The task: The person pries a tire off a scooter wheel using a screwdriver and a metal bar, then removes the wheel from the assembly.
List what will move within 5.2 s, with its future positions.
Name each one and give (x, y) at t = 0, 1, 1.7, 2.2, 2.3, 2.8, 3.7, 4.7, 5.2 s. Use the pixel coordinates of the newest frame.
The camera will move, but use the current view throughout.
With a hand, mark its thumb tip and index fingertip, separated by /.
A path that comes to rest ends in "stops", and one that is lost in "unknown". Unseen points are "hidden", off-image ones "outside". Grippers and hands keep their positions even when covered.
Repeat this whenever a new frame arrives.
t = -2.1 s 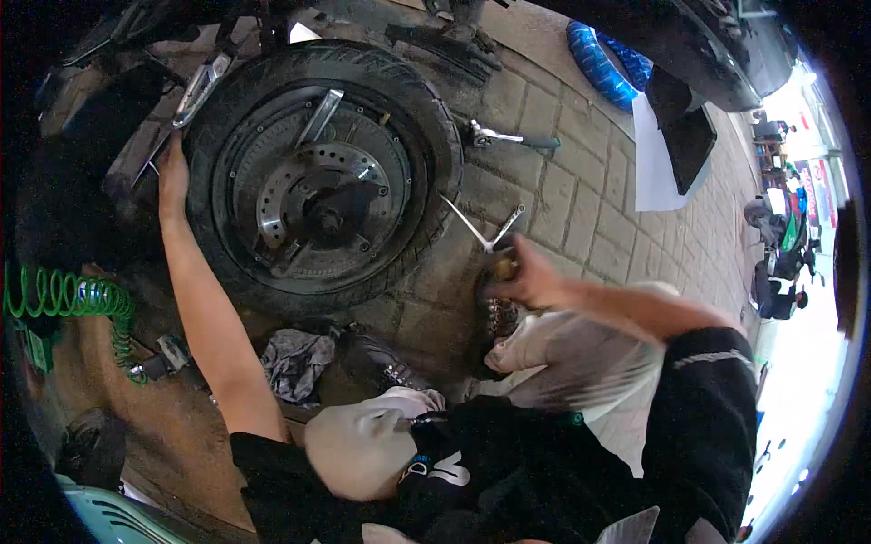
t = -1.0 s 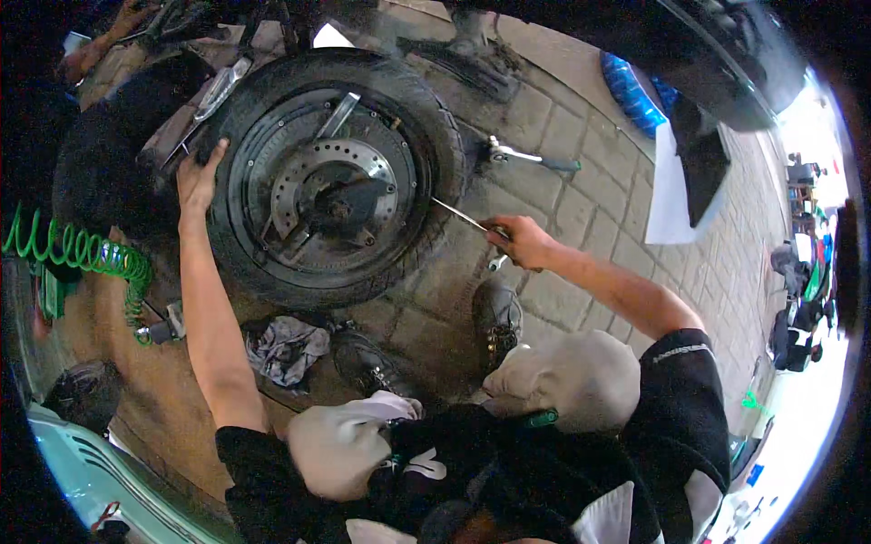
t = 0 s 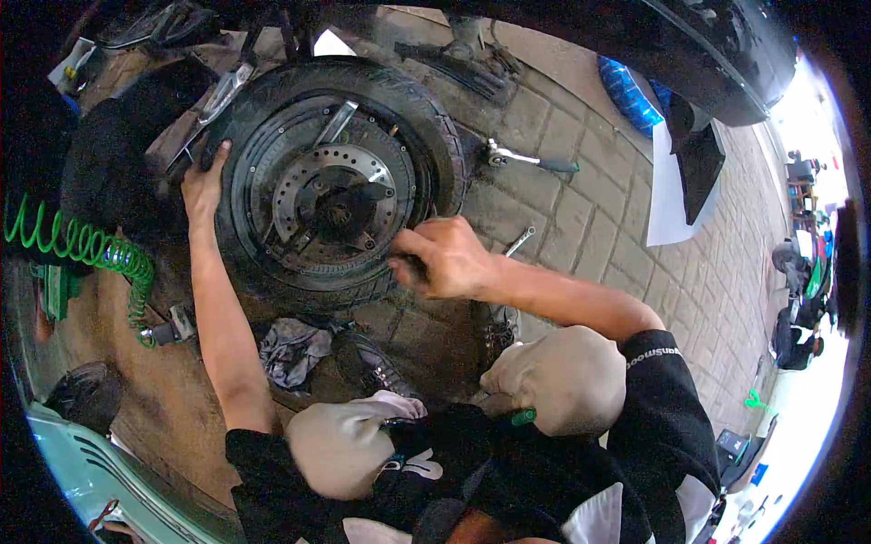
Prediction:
screwdriver with yellow and black handle: (407, 258) (415, 277) (431, 267) (435, 285) (436, 297) (484, 286) (487, 279) (401, 292) (387, 285)
left hand: (227, 143)/(199, 150) (225, 151)/(206, 165) (229, 151)/(211, 158) (226, 150)/(206, 160) (225, 151)/(204, 158) (221, 156)/(207, 157) (228, 174)/(211, 166) (240, 161)/(219, 157) (253, 128)/(233, 105)
right hand: (397, 264)/(404, 249) (423, 322)/(408, 298) (442, 320)/(421, 300) (441, 319)/(419, 305) (448, 327)/(428, 312) (510, 313)/(507, 291) (502, 298)/(505, 287) (386, 344)/(366, 341) (387, 313)/(371, 300)

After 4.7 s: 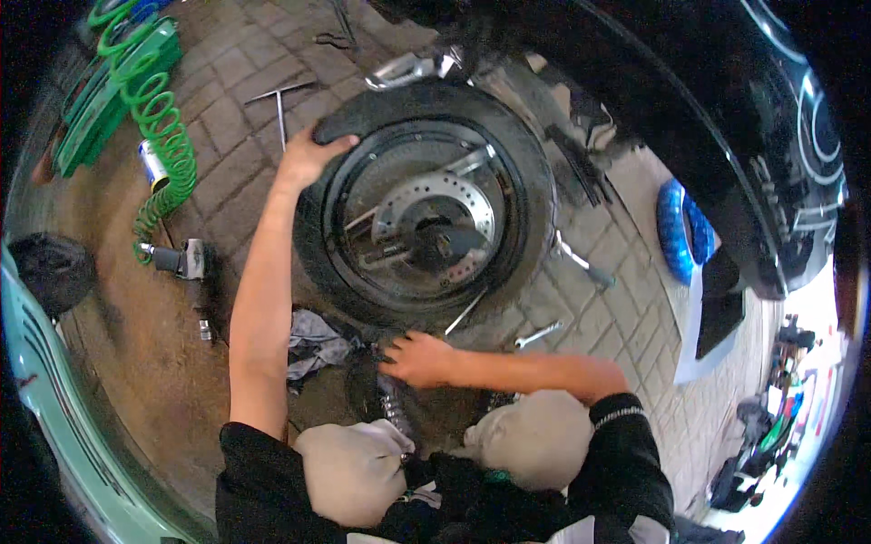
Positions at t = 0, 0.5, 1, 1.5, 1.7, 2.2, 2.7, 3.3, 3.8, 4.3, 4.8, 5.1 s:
screwdriver with yellow and black handle: (442, 335) (467, 329) (490, 318) (546, 312) (564, 311) (511, 389) (741, 313) (646, 171) (587, 276) (505, 260) (437, 88) (352, 72)
scooter wheel with black tire and brake disc: (423, 211) (432, 206) (438, 216) (415, 246) (437, 250) (458, 268) (461, 285) (459, 295) (429, 294) (413, 238) (423, 223) (417, 225)
left hand: (358, 140)/(330, 122) (390, 118)/(373, 82) (417, 130)/(394, 83) (372, 163)/(326, 115) (398, 165)/(340, 108) (427, 207)/(353, 137) (408, 242)/(378, 149) (415, 245)/(388, 154) (389, 241)/(360, 157) (374, 153)/(347, 109) (355, 165)/(343, 121) (346, 188)/(331, 137)
right hand: (408, 376)/(388, 366) (455, 353)/(448, 337) (473, 338)/(473, 316) (540, 310)/(542, 307) (585, 309)/(576, 305) (506, 432)/(512, 421) (776, 317)/(779, 250) (733, 66)/(715, 35) (595, 258)/(625, 232) (512, 311)/(524, 302) (441, 22)/(454, 13) (298, 26)/(320, 4)

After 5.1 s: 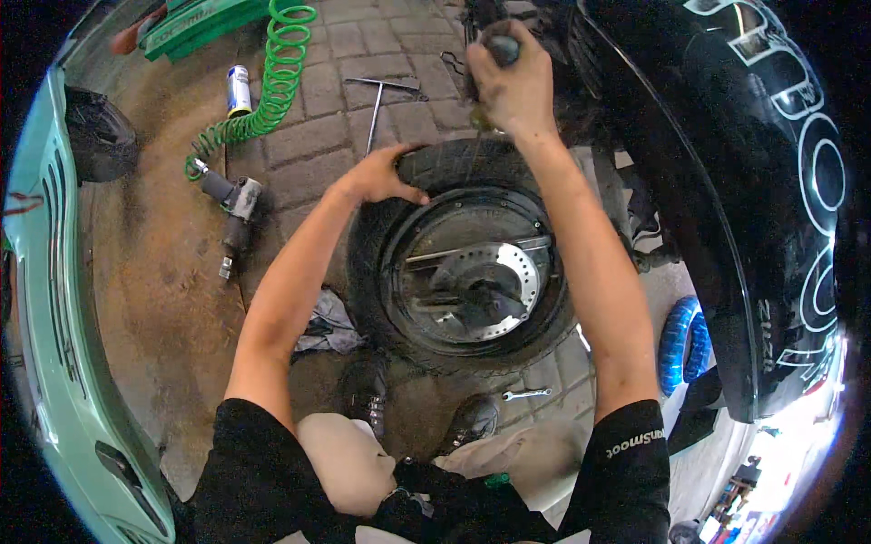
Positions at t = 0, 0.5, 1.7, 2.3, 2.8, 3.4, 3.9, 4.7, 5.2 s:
screwdriver with yellow and black handle: (485, 112) (483, 196) (482, 363) (415, 151) (507, 281) (507, 289) (501, 310) (559, 325) (381, 175)
scooter wheel with black tire and brake disc: (465, 258) (459, 263) (465, 269) (477, 276) (481, 271) (486, 270) (482, 266) (481, 268) (477, 275)
left hand: (419, 201)/(420, 149) (416, 198)/(425, 150) (397, 227)/(379, 181) (416, 241)/(406, 177) (408, 239)/(406, 177) (411, 238)/(407, 174) (408, 233)/(403, 171) (409, 238)/(397, 173) (403, 264)/(379, 192)
right hand: (460, 49)/(482, 38) (470, 175)/(485, 166) (504, 444)/(508, 428) (347, 111)/(356, 76) (517, 343)/(519, 331) (513, 348)/(514, 338) (487, 316)/(501, 309) (590, 375)/(588, 347) (333, 159)/(337, 128)

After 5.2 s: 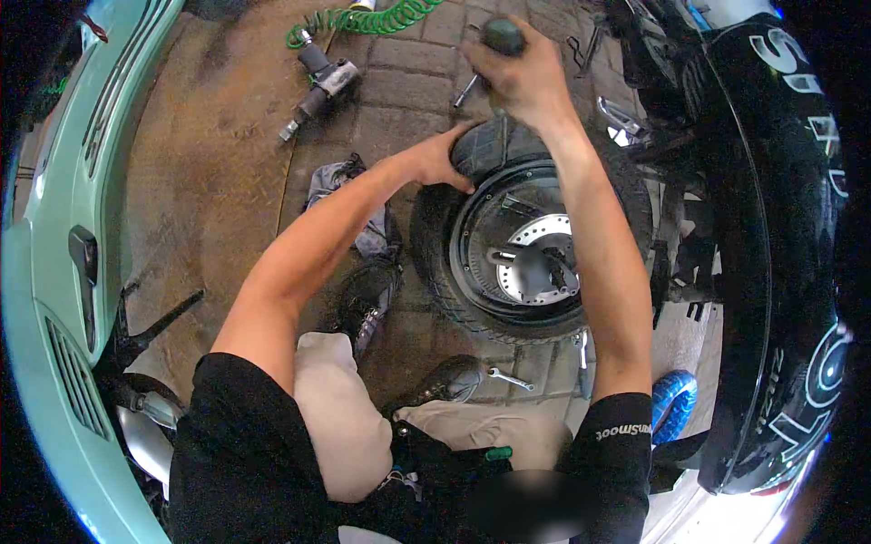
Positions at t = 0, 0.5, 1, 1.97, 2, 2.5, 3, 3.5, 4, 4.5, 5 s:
screwdriver with yellow and black handle: (504, 88) (557, 226) (521, 272) (460, 249) (461, 248) (446, 247) (471, 259) (488, 386) (475, 369) (482, 370) (512, 370)
left hand: (470, 190)/(475, 121) (468, 189)/(487, 123) (462, 196)/(483, 125) (511, 153)/(499, 108) (511, 154)/(500, 108) (509, 149)/(495, 102) (502, 150)/(497, 107) (506, 109)/(505, 81) (517, 135)/(524, 96) stops
right hand: (471, 53)/(483, 34) (535, 247)/(554, 232) (507, 328)/(513, 312) (436, 320)/(440, 295) (437, 315)/(442, 294) (413, 299)/(461, 264) (459, 289)/(445, 283) (474, 410)/(493, 395) (477, 391)/(480, 379) (487, 385)/(489, 378) (504, 396)/(525, 379)

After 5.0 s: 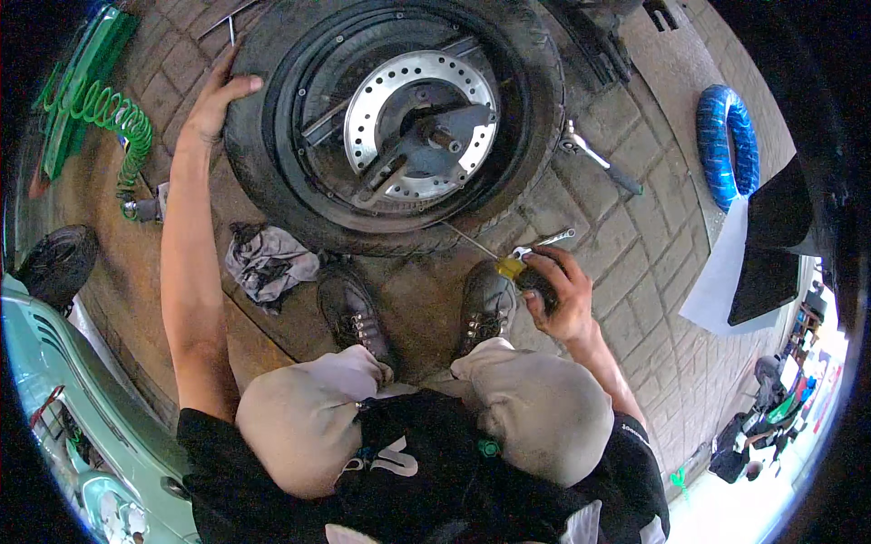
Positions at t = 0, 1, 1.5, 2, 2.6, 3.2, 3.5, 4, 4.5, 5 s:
screwdriver with yellow and black handle: (508, 265) (188, 243) (119, 363) (224, 290) (233, 317) (369, 227) (430, 197) (333, 212) (147, 350) (208, 308)
scooter wheel with black tire and brake disc: (395, 112) (390, 106) (383, 127) (393, 116) (390, 110) (379, 122) (388, 120) (383, 125) (389, 122) (400, 109)
left hand: (254, 81)/(244, 48) (243, 181)/(265, 167) (337, 223)/(289, 190) (352, 211)/(305, 181) (318, 197)/(306, 183) (340, 218)/(294, 187) (340, 214)/(291, 181) (347, 227)/(290, 186) (364, 218)/(303, 197) (364, 221)/(314, 191)
right hand: (524, 298)/(528, 264) (211, 263)/(180, 228) (139, 269)/(112, 251) (241, 305)/(217, 305) (249, 310)/(216, 304) (422, 311)/(414, 297) (479, 221)/(475, 215) (371, 230)/(333, 183) (176, 290)/(150, 280) (232, 302)/(207, 305)

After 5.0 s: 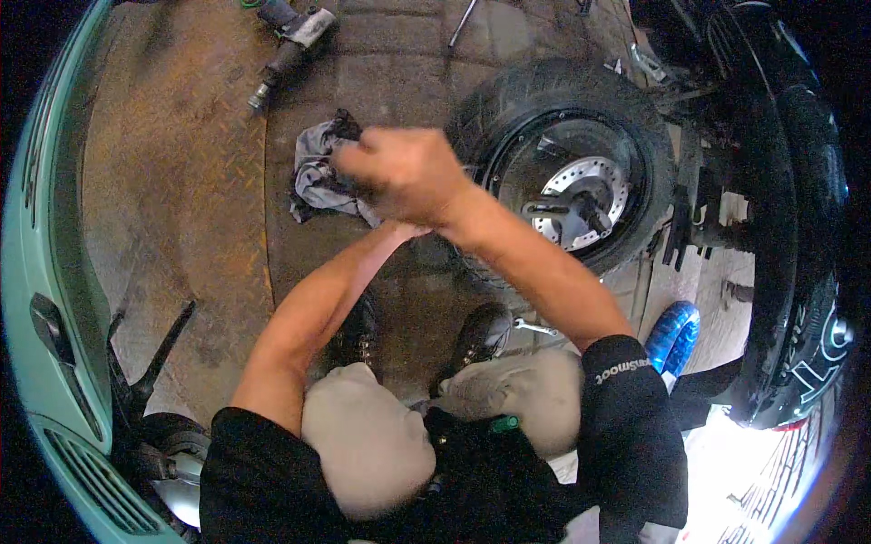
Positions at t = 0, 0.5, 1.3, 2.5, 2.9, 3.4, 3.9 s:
screwdriver with yellow and black handle: (388, 166) (554, 245) (535, 350) stops
scooter wheel with black tire and brake disc: (561, 180) (555, 177) (560, 179) (586, 194) (586, 190) (589, 190) (676, 249)
flat metal tire lever: (558, 150) (558, 150) (558, 150) (534, 121) (527, 114) (517, 108) hidden
left hand: (464, 219)/(433, 161) (456, 224)/(426, 156) (457, 231)/(477, 198) (515, 116)/(519, 99) (520, 106)/(527, 96) (520, 98)/(530, 89) (665, 175)/(685, 181)
right hand: (371, 181)/(355, 157) (559, 292)/(573, 280) (544, 379)/(539, 370) (528, 279)/(546, 264) (535, 260)/(551, 246) (558, 277)/(570, 267) (594, 155)/(636, 137)

